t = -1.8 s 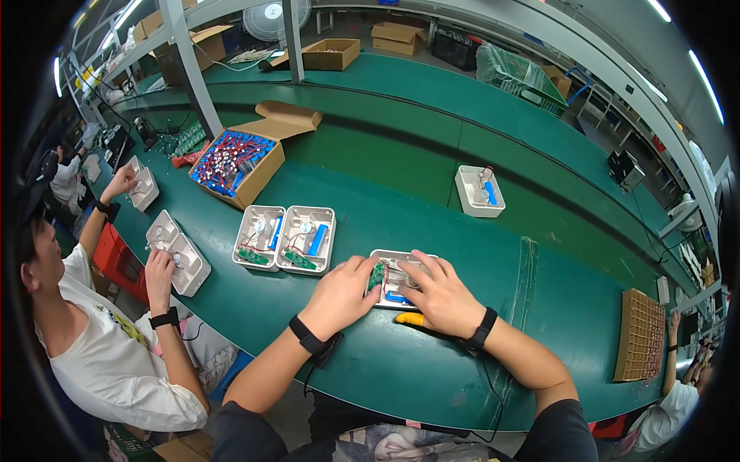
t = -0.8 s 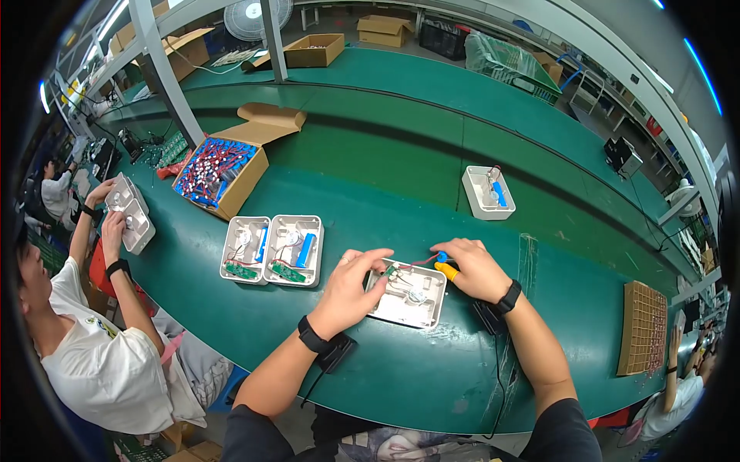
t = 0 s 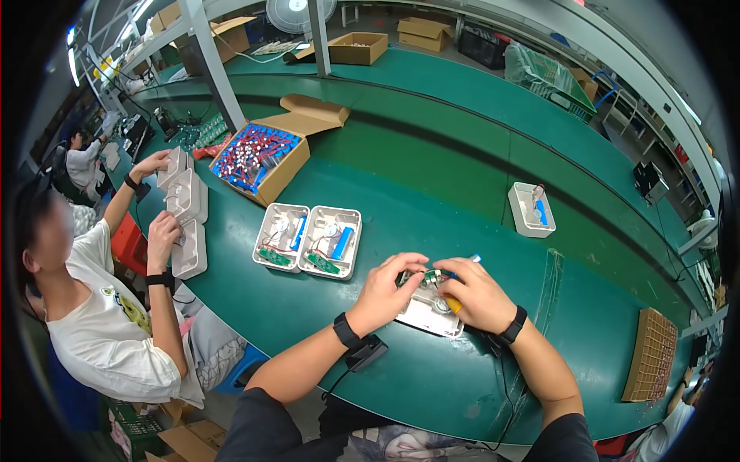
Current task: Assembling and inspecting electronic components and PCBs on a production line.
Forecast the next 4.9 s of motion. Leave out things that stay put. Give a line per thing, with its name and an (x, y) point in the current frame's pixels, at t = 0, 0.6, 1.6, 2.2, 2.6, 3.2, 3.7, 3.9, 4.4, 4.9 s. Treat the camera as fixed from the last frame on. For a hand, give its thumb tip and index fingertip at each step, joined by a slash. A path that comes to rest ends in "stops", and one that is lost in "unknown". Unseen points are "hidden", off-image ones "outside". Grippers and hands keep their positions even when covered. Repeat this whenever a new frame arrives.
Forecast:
white plastic housing: (430, 305) (428, 302) (441, 308) (436, 321) (437, 320) (433, 318) (432, 319) (432, 317) (429, 300) (433, 293)
green circuit board: (425, 277) (426, 278) (438, 265) (424, 291) (425, 292) (426, 291) (428, 292) (428, 290) (418, 274) (418, 270)
blue battery cell: (473, 260) (473, 260) (473, 260) (473, 260) (473, 260) (473, 260) (473, 260) (473, 260) (462, 272) (477, 263)
left hand: (420, 277)/(422, 260) (418, 273)/(419, 255) (419, 298)/(420, 263) (421, 302)/(424, 283) (421, 301)/(419, 292) (417, 300)/(418, 293) (417, 300)/(418, 295) (418, 299)/(417, 293) (409, 288)/(404, 284) (411, 283)/(405, 280)
right hand: (442, 296)/(439, 287) (446, 291)/(442, 276) (455, 280)/(455, 271) (449, 298)/(445, 290) (451, 300)/(445, 292) (450, 301)/(445, 296) (453, 301)/(446, 297) (454, 302)/(446, 296) (464, 279)/(459, 265) (429, 311)/(437, 289)

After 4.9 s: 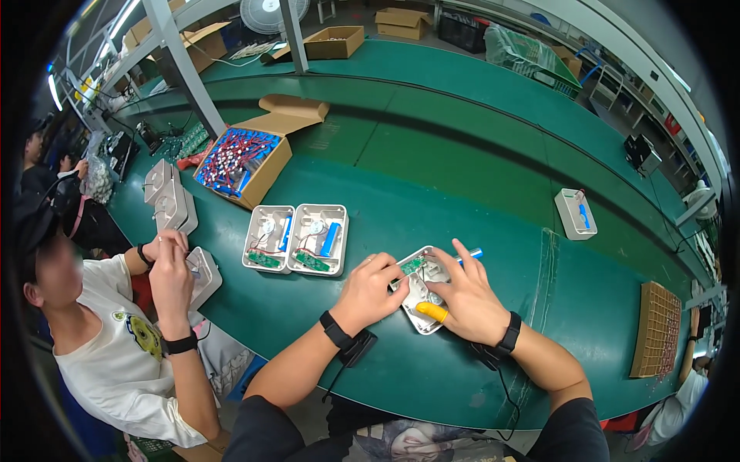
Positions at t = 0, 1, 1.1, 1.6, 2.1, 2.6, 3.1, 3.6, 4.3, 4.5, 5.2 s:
white plastic housing: (425, 291) (399, 303) (399, 304) (420, 283) (429, 283) (419, 285) (459, 231) (517, 181) stops
white plastic housing: (317, 239) (317, 239) (317, 239) (317, 239) (317, 239) (317, 239) (325, 239) (407, 262) (412, 271) (413, 274) (419, 283)
green circuit board: (410, 267) (419, 262) (419, 263) (409, 266) (412, 267) (414, 266) (446, 214) hidden hidden hidden hidden
green circuit board: (311, 262) (311, 262) (311, 262) (311, 262) (311, 262) (311, 262) (307, 257) (381, 262) (396, 250) (401, 255) (397, 261)
blue battery cell: (471, 255) (458, 267) (460, 268) (440, 284) (442, 279) (430, 277) (478, 233) (523, 176) stops
blue battery cell: (330, 239) (330, 239) (330, 239) (330, 239) (330, 239) (330, 239) (371, 258) (417, 277) (412, 285) (410, 282) (438, 270)
left hand: (403, 281)/(398, 278) (411, 277)/(405, 275) (412, 277)/(406, 275) (403, 280)/(399, 279) (403, 282)/(399, 279) (406, 281)/(402, 274) (355, 256)/(364, 240) (403, 299)/(419, 296) (393, 266)/(391, 260) (398, 270)/(397, 266) (391, 269)/(392, 258)
right hand: (424, 309)/(431, 286) (472, 267)/(461, 254) (473, 268)/(465, 255) (441, 287)/(435, 272) (449, 278)/(439, 262) (454, 315)/(453, 305) (464, 276)/(466, 268) (448, 269)/(441, 248) (430, 293)/(424, 283) (420, 305)/(417, 291) (431, 277)/(425, 259)

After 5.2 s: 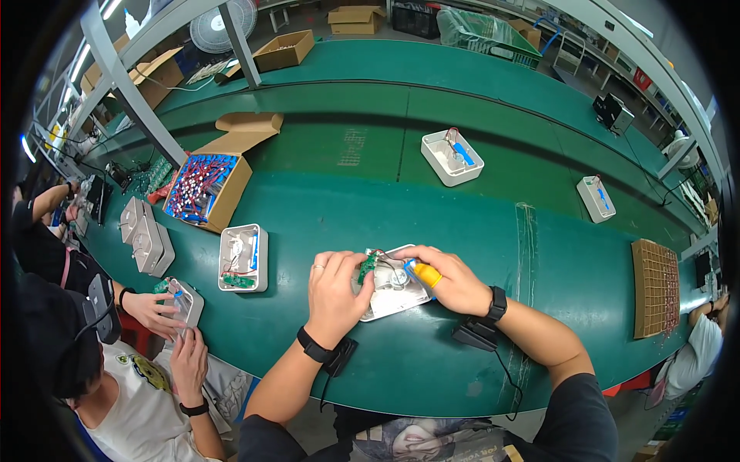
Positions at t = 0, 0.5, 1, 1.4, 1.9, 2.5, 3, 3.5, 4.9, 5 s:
white plastic housing: (395, 283) (395, 283) (393, 308) (396, 301) (405, 292) (410, 309) (413, 314) (409, 313) (370, 261) (376, 263)
green circuit board: (369, 263) (378, 262) (379, 279) (390, 259) (397, 256) (394, 282) (399, 286) (394, 286) (346, 237) (352, 238)
blue battery cell: (412, 267) (429, 256) (445, 245) (445, 245) (445, 245) (445, 245) (445, 245) (445, 245) (345, 226) (339, 225)
left hand: (365, 273)/(364, 261) (373, 274)/(371, 263) (380, 280)/(372, 266) (378, 312)/(353, 274) (381, 285)/(377, 254) (395, 293)/(391, 272) (394, 299)/(394, 289) (393, 298)/(391, 286) (341, 256)/(341, 249) (343, 257)/(344, 250)
right hand: (406, 275)/(398, 257) (426, 254)/(415, 241) (413, 290)/(400, 279) (418, 275)/(411, 263) (432, 269)/(423, 257) (426, 286)/(419, 277) (425, 286)/(420, 282) (424, 287)/(419, 283) (407, 267)/(395, 250) (402, 278)/(388, 263)

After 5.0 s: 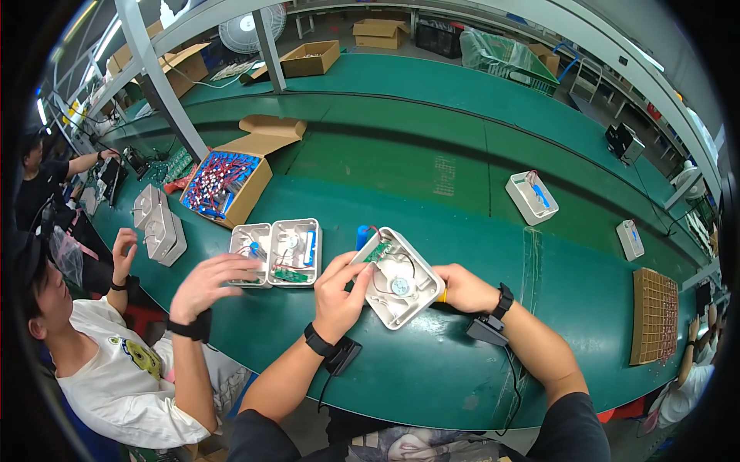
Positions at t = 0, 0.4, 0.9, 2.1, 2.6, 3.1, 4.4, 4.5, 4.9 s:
white plastic housing: (398, 278) (389, 280) (386, 282) (380, 276) (375, 285) (386, 341) (378, 306) (381, 306) (370, 307)
green circuit board: (377, 252) (380, 252) (379, 253) (369, 250) (377, 262) (406, 320) (397, 281) (398, 281) (389, 280)
blue battery cell: (363, 237) (357, 241) (358, 244) (353, 236) (370, 247) (401, 291) (414, 305) (414, 306) (399, 298)
left hand: (365, 270)/(367, 263) (370, 272)/(369, 265) (367, 272)/(367, 264) (364, 267)/(364, 260) (372, 277)/(370, 270) (392, 325)/(395, 320) (388, 294)/(385, 290) (389, 294)/(386, 289) (384, 288)/(383, 277)
right hand: (420, 294)/(407, 279) (420, 290)/(409, 280) (419, 291)/(411, 283) (429, 265)/(427, 257) (408, 298)/(404, 279) (425, 298)/(407, 291) (425, 296)/(419, 282) (425, 296)/(420, 283) (427, 318)/(431, 308)

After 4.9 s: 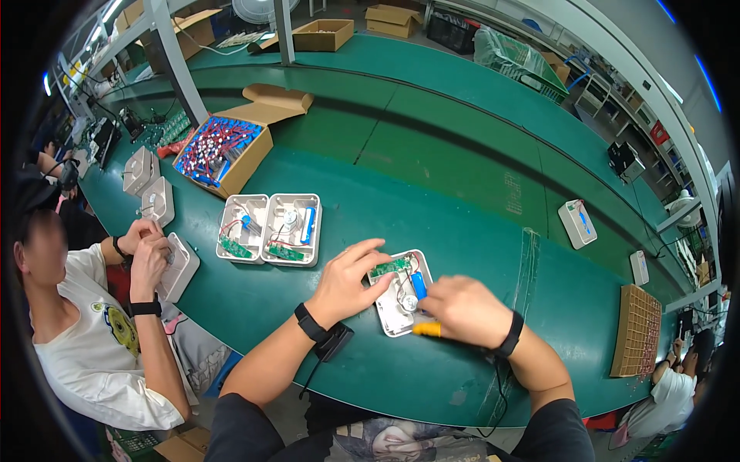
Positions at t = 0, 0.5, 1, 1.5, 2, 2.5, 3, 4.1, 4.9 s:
white plastic housing: (404, 293) (453, 257) (494, 177) stops
white plastic housing: (293, 230) (300, 229) (392, 256) (396, 264) (402, 274) (403, 274) (413, 295) (418, 302) (421, 321)
green circuit board: (391, 267) (419, 229) hidden hidden hidden hidden hidden hidden hidden
green circuit board: (286, 253) (284, 251) (368, 249) (372, 260) (378, 258) (384, 256) (404, 267) (414, 255) (406, 292)
blue battery cell: (419, 285) (464, 260) (504, 178) stops
blue battery cell: (309, 225) (321, 218) (404, 276) (395, 287) (404, 297) (446, 268) hidden hidden (457, 255)
left hand: (385, 274)/(385, 263) (337, 248)/(346, 228) (379, 292)/(402, 295) (373, 264)/(376, 251) (377, 270)/(384, 258) (380, 265)/(384, 251) (389, 273)/(388, 270) (396, 294)/(399, 257) (407, 304)/(403, 297)
right hand: (428, 309)/(432, 299) (430, 296)/(434, 289) (440, 256)/(436, 233) (404, 306)/(401, 283) (396, 307)/(401, 291) (426, 271)/(429, 266) (438, 256)/(429, 244) (438, 270)/(435, 261) (434, 299)/(426, 292)

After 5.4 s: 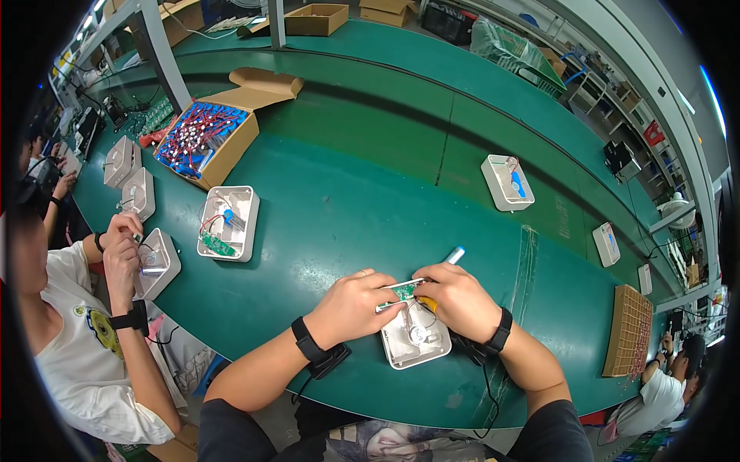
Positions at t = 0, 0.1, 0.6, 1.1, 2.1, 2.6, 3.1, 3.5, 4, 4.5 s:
white plastic housing: (414, 327) (411, 324) (393, 271) (395, 271) (392, 271) (391, 317) (390, 299) (396, 302) stops
green circuit board: (400, 295) (398, 290) (372, 243) (372, 243) (372, 242) (392, 285) (382, 269) (388, 270) stops
blue battery cell: (454, 256) (454, 256) (372, 219) (372, 220) (372, 220) (418, 253) (426, 269) (411, 298) (410, 304) (418, 308)
left hand: (397, 307)/(394, 301) (394, 301)/(390, 296) (366, 258)/(362, 253) unknown
right hand: (427, 298)/(417, 291) (425, 290)/(416, 282) (415, 277)/(403, 261) (418, 290)/(407, 277) (426, 282)/(414, 277) (424, 286)/(410, 276) (431, 276)/(423, 257) (412, 299)/(407, 280) (413, 295)/(410, 280) (416, 298)/(414, 284)

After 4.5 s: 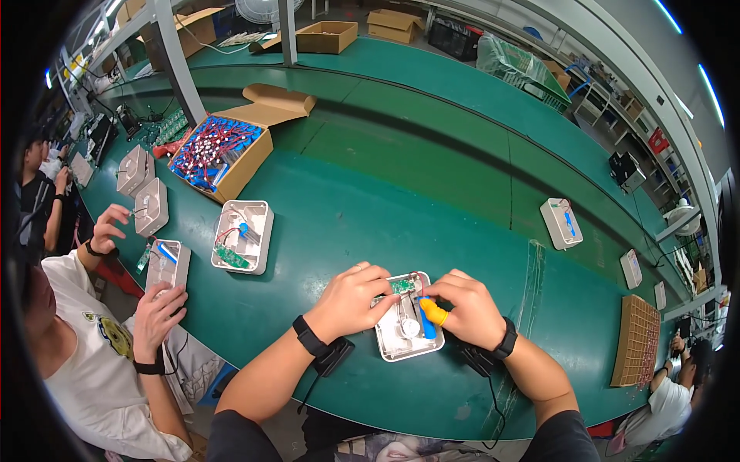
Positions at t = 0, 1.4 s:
blue battery cell: (427, 321) (424, 304)
left hand: (392, 299)/(385, 296) (377, 274)/(372, 265)
right hand: (425, 312)/(423, 298) (427, 344)/(435, 338)

